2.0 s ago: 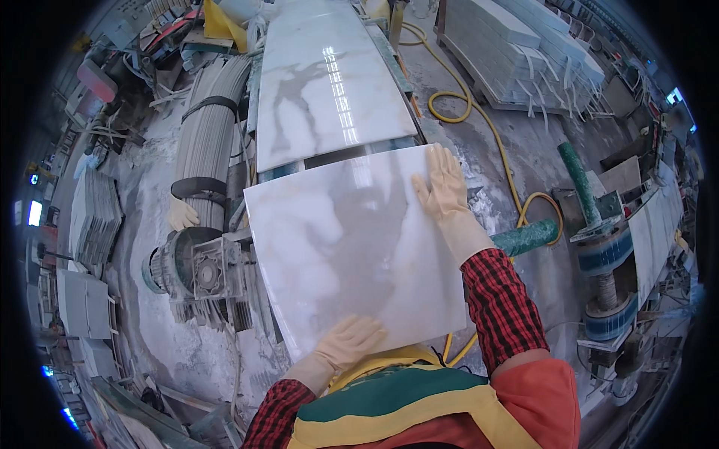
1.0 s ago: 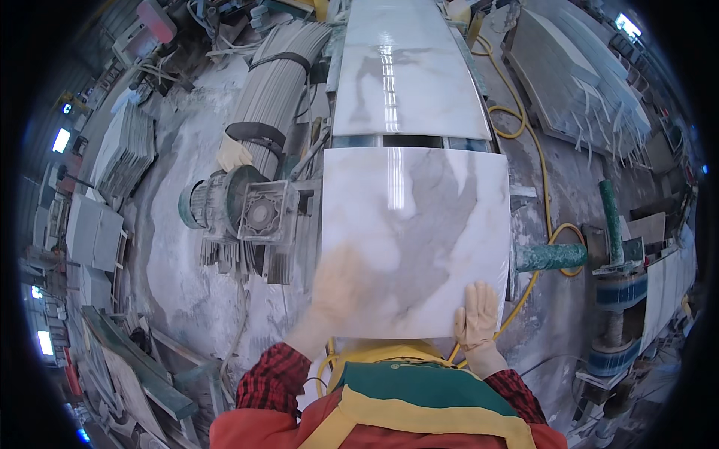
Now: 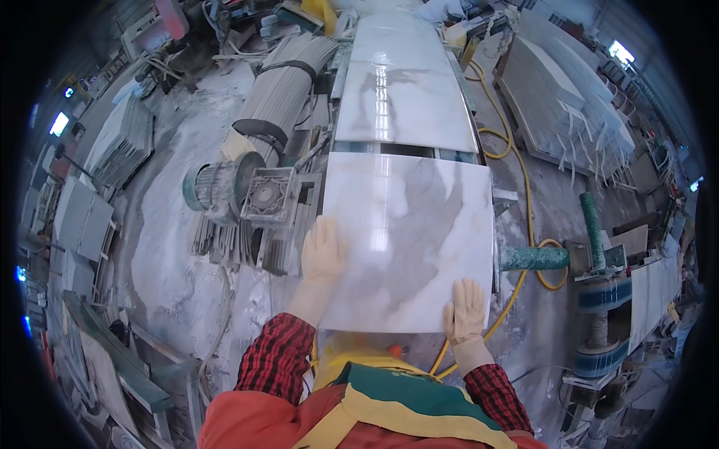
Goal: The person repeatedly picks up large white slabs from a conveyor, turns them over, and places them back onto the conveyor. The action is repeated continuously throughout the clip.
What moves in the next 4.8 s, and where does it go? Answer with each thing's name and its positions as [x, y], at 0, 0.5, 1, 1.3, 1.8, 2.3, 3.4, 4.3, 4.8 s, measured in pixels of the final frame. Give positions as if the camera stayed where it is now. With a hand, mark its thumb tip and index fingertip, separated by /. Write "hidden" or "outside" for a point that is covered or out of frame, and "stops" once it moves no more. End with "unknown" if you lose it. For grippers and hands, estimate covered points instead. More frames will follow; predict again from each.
white marble slab with grey patch: [409, 239] [404, 239] [402, 240] [407, 250] [406, 249] [519, 243] [573, 330] [602, 321] [602, 319]
left hand: [342, 244]/[329, 219] [319, 349]/[319, 327] [356, 226]/[362, 202] [381, 174]/[383, 156] [394, 161]/[375, 157] [500, 162]/[469, 154] [591, 272]/[576, 275] [606, 273]/[599, 272] [607, 274]/[600, 268]
right hand: [450, 306]/[460, 283] [443, 304]/[454, 283] [449, 336]/[462, 319] [441, 353]/[446, 346] [403, 338]/[411, 322] [532, 340]/[533, 331] [560, 383]/[574, 381] [563, 395]/[572, 380] [576, 379]/[562, 389]

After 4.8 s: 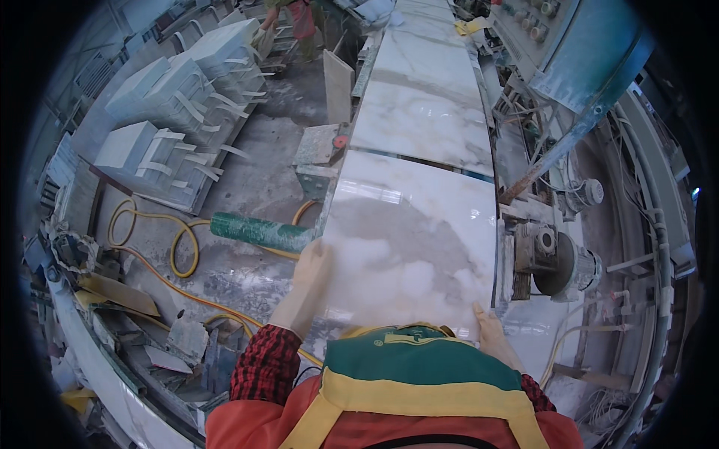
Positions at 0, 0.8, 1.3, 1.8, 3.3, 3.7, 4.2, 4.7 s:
white marble slab with grey patch: [409, 238] [416, 227] [417, 224] [416, 215] [398, 241] [395, 247] stops
left hand: [328, 246]/[320, 239] [332, 239]/[322, 233] [330, 239]/[317, 235] [334, 235]/[327, 224] [232, 446]/outside outside/[215, 448] [235, 445]/[220, 445] [241, 444]/[229, 439]
right hand: [476, 304]/[480, 309] [474, 302]/[475, 297] [472, 302]/[477, 309] [476, 311]/[478, 292] [481, 283]/[481, 271] [486, 348]/[490, 334] [452, 375]/[454, 369] [403, 395]/[407, 385]

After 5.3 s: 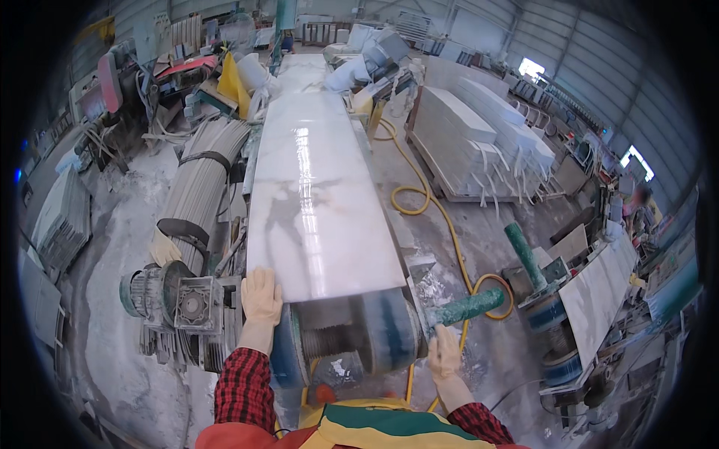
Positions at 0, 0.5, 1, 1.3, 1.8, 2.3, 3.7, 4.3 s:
left hand: [278, 287]/[270, 271] [272, 293]/[264, 275] [273, 298]/[262, 278] [273, 300]/[263, 280] [274, 303]/[263, 285] [275, 306]/[264, 287] [273, 314]/[263, 298] [277, 290]/[272, 268]
right hand: [434, 341]/[439, 326] [368, 286]/[372, 268] [368, 288]/[372, 273] [371, 290]/[372, 273] [374, 290]/[376, 277] [375, 293]/[377, 279] [376, 301]/[378, 289] [363, 285]/[369, 264]

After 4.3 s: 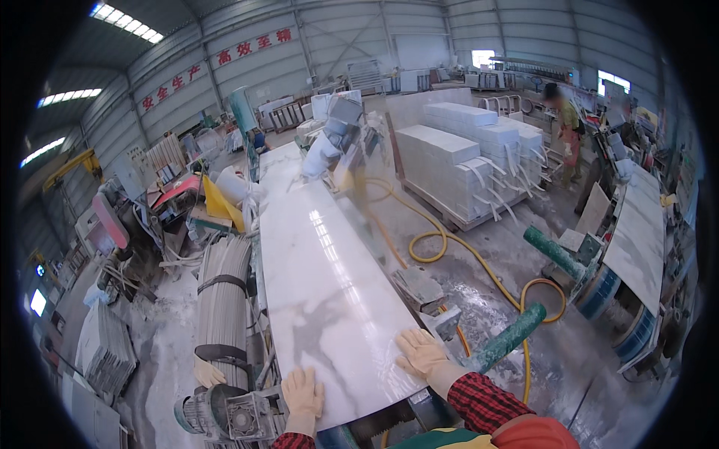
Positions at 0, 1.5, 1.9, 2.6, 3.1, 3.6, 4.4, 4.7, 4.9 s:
left hand: [320, 386]/[309, 369] [326, 383]/[315, 368] [330, 391]/[318, 375] [330, 415]/[318, 400] [321, 419]/[312, 405] [321, 423]/[311, 408] [326, 428]/[315, 412] stops
right hand: [398, 359]/[398, 338] [429, 373]/[434, 351] [442, 385]/[448, 365] [437, 395]/[444, 375] [432, 397]/[436, 377] [437, 404]/[435, 378] [441, 409]/[440, 382] stops

